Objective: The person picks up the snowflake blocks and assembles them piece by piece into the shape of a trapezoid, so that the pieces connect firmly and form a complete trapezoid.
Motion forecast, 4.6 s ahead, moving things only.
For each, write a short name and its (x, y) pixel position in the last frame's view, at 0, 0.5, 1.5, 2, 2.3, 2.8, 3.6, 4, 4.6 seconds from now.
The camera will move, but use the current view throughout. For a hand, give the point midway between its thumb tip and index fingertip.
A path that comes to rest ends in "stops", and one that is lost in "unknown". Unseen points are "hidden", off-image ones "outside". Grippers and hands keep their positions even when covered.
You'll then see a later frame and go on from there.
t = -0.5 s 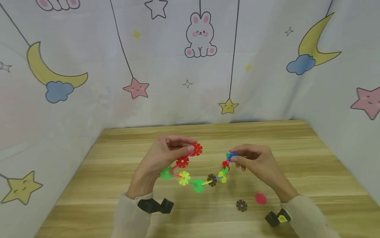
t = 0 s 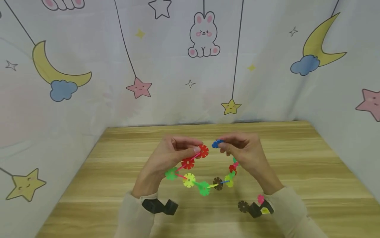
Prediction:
multicolored snowflake block chain: (202, 177) (203, 179) (205, 177) (203, 188) (201, 187) (197, 182) (198, 184) stops
blue snowflake block: (217, 143) (214, 147) (215, 151) (211, 156) (206, 153) (200, 149) (202, 150) (201, 151) (205, 155)
pink snowflake block: (261, 199) (261, 199) (261, 199) (261, 199) (261, 199) (264, 199) (250, 175) (219, 157) (212, 149)
left hand: (197, 147) (199, 148) (204, 148) (207, 151) (203, 147) (198, 144) (199, 147) (199, 147) (202, 151)
right hand: (215, 143) (211, 147) (210, 150) (206, 154) (227, 148) (253, 187) (242, 173) (213, 153) (206, 146)

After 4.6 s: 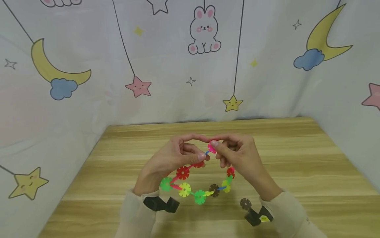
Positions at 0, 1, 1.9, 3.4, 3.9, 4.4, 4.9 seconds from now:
multicolored snowflake block chain: (198, 184) (195, 181) (194, 181) (196, 182) (199, 185) (202, 180) (200, 168)
blue snowflake block: (207, 153) (200, 152) (196, 155) (197, 156) (200, 158) (198, 152) (189, 143)
pink snowflake block: (213, 147) (207, 147) (202, 150) (203, 150) (207, 153) (205, 146) (195, 135)
brown snowflake block: (245, 204) (245, 204) (245, 204) (225, 148) (214, 148) (213, 139) (200, 126)
left hand: (204, 149) (200, 145) (198, 142) (201, 146) (204, 147) (200, 139) (190, 130)
right hand: (207, 143) (204, 143) (241, 181) (223, 148) (211, 148) (221, 136) (235, 134)

